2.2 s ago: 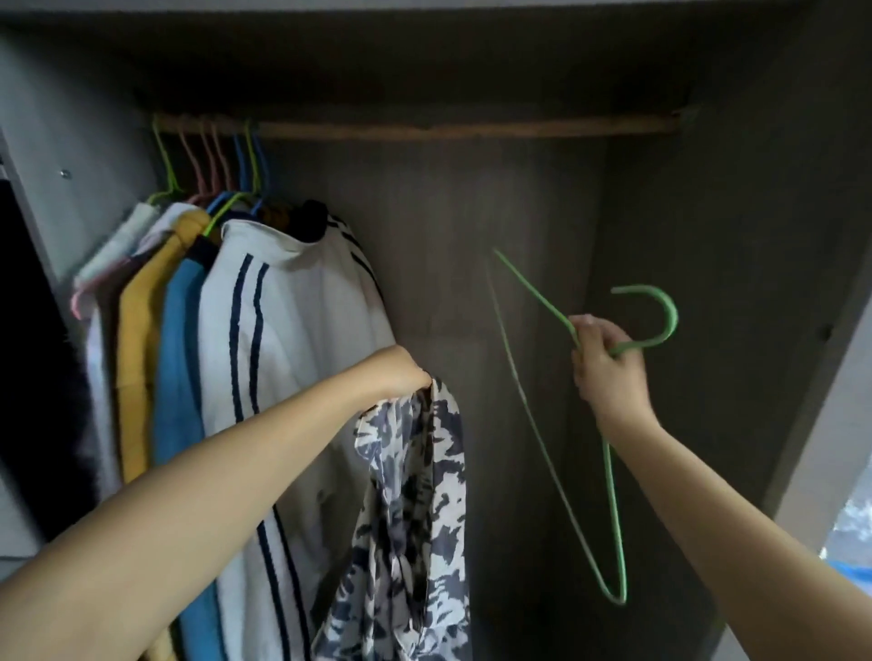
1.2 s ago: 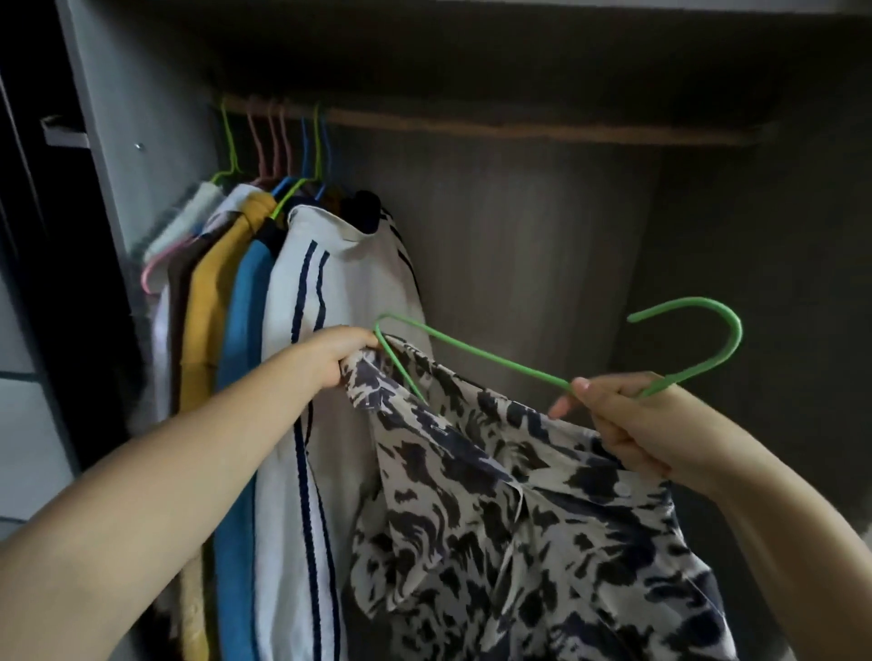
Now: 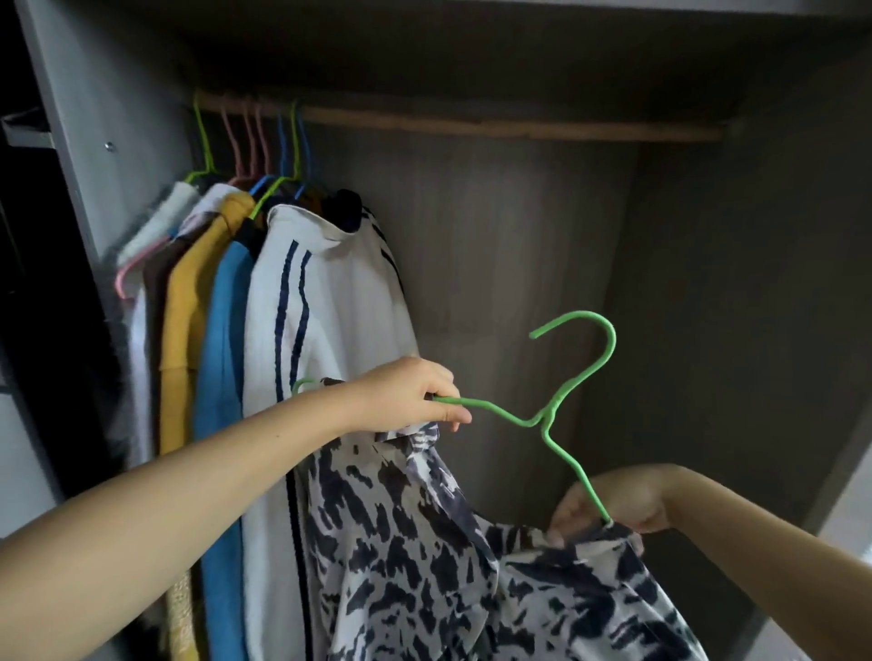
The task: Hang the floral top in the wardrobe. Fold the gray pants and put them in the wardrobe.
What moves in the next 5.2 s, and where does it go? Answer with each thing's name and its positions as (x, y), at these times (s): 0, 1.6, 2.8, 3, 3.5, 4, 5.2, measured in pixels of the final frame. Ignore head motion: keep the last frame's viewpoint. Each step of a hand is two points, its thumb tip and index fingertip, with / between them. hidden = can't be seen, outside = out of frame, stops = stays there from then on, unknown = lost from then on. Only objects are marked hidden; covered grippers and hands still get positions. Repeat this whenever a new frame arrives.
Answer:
green clothes hanger: (542, 420) (375, 145) hidden hidden hidden hidden hidden
black and white floral top: (477, 579) (394, 317) (440, 452) (440, 452) hidden hidden hidden
left hand: (474, 415)/(458, 426) (332, 257)/(338, 193) (684, 659)/outside outside unknown
right hand: (544, 538)/(557, 560) (369, 168)/(369, 179) outside outside unknown

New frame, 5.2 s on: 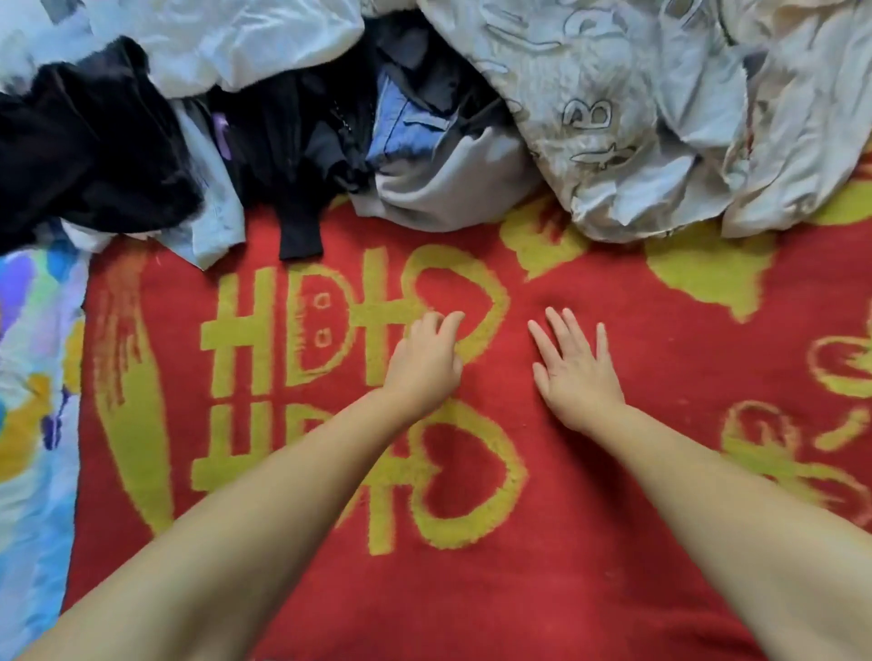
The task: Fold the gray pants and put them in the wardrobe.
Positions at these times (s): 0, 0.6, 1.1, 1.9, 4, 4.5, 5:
gray sweatpants: (450, 188) (458, 190) (416, 280) outside hidden (357, 504) (391, 458)
left hand: (449, 350)/(455, 311) (444, 195)/(435, 225) (426, 336)/(414, 375) (138, 602)/(141, 596) unknown
right hand: (537, 361)/(535, 319) (540, 364)/(536, 323) (500, 303)/(477, 317) outside unknown

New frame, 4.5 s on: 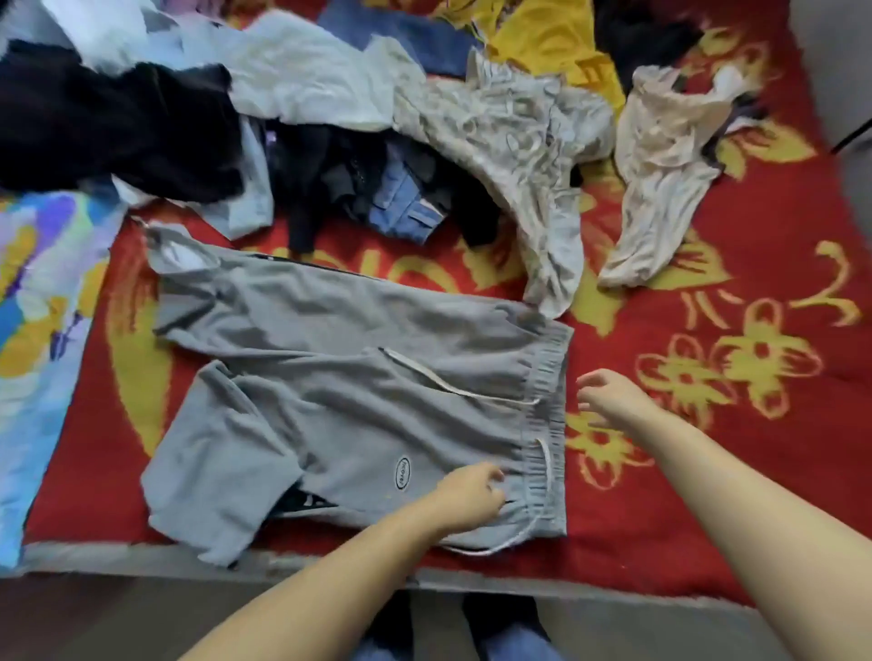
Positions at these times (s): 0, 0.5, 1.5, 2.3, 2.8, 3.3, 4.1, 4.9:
gray sweatpants: (354, 395) (366, 394) (474, 411) (369, 402) (328, 373) (370, 393) (396, 427) (430, 456)
left hand: (492, 487)/(502, 474) (545, 490)/(510, 450) (407, 511)/(392, 473) (144, 369)/(161, 359) (211, 307)/(210, 317) (252, 303)/(271, 281) (177, 453)/(174, 453) (518, 470)/(508, 448)
right hand: (578, 395)/(576, 390) (538, 379)/(569, 385) (419, 495)/(432, 492) (291, 405)/(275, 402) (386, 351)/(379, 346) (404, 312)/(406, 291) (409, 469)/(375, 451) (648, 367)/(628, 349)

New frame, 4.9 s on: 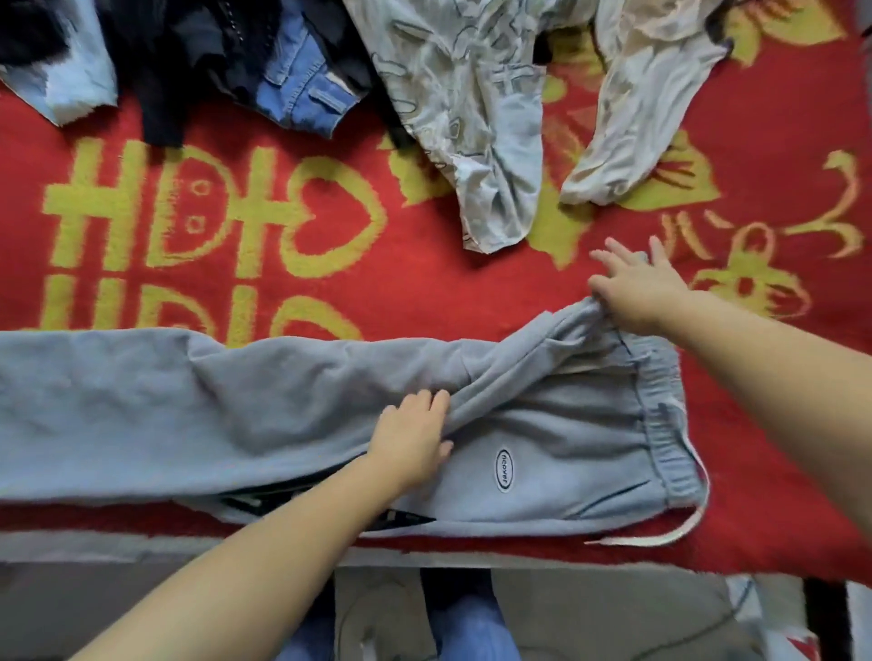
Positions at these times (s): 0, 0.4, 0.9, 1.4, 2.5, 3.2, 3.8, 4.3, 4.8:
gray sweatpants: (341, 416) (389, 435) (391, 446) (398, 446) (311, 446) (127, 460) (116, 433) outside outside
left hand: (448, 432)/(438, 404) (421, 512)/(423, 509) (382, 469)/(378, 442) (268, 578)/(300, 539) (309, 427)/(293, 389) (7, 413)/(76, 406) (84, 406)/(117, 392) outside (43, 461)/(21, 440)
right hand: (616, 304)/(593, 282) (688, 488)/(669, 476) (659, 447)/(668, 430) (690, 441)/(695, 433) (489, 429)/(494, 426) (196, 462)/(210, 410) (87, 430)/(120, 401) outside (25, 405)/outside

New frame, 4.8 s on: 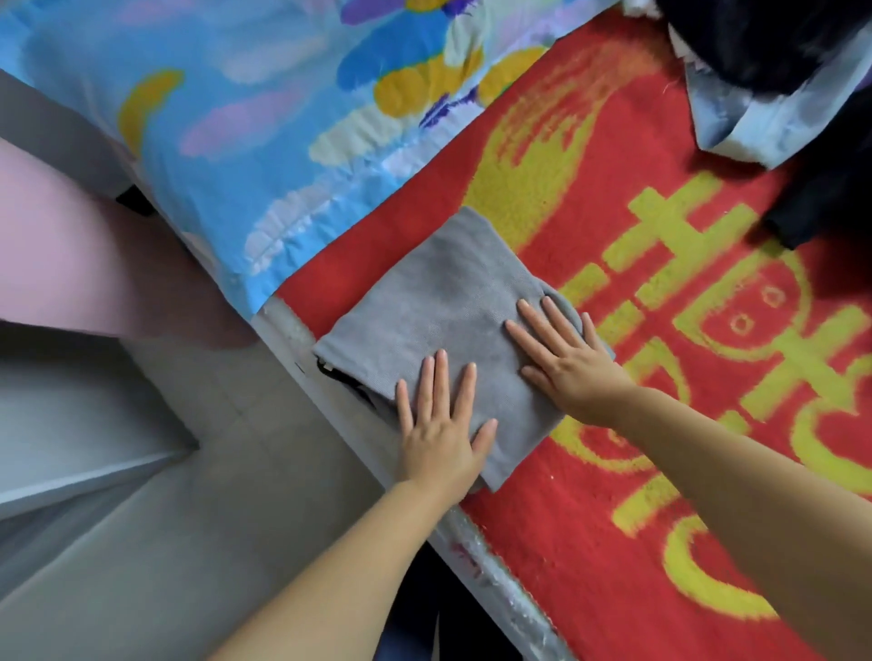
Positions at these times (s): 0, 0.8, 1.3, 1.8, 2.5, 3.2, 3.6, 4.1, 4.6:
gray sweatpants: (456, 334) (446, 331) (414, 336) outside outside outside outside outside (22, 402)
left hand: (490, 421)/(464, 371) (525, 426)/(462, 361) (415, 384)/(399, 300) outside unknown
right hand: (522, 368)/(510, 321) (532, 380)/(485, 356) (529, 363)/(434, 297) unknown

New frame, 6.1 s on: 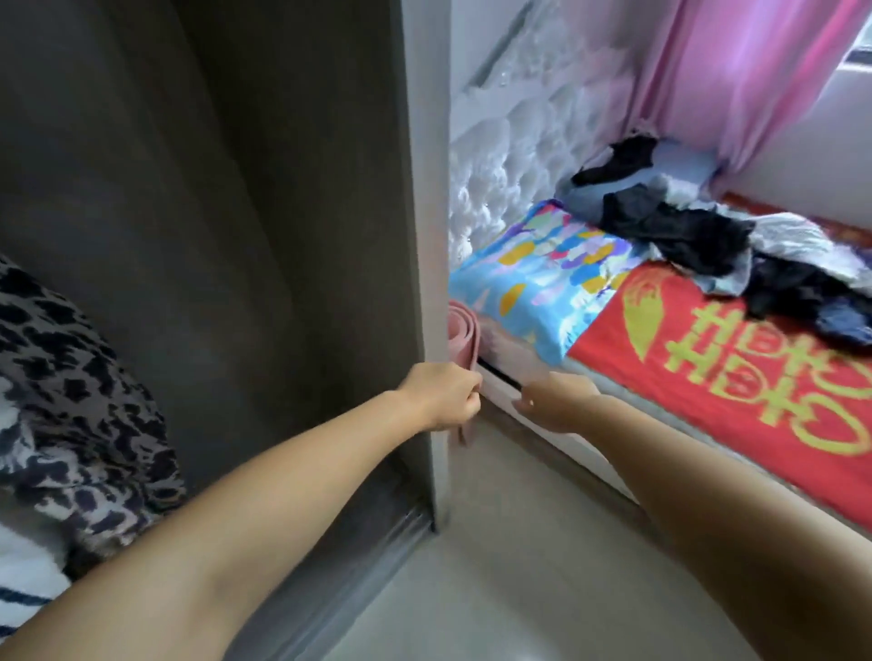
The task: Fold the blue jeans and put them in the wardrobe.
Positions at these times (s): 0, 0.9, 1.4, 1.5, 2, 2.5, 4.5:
blue jeans: (845, 323) (845, 323) (845, 323) (845, 323) (845, 323) (845, 323) outside
left hand: (475, 389)/(472, 388) outside outside outside outside outside unknown
right hand: (510, 395)/(526, 398) outside outside outside outside outside outside

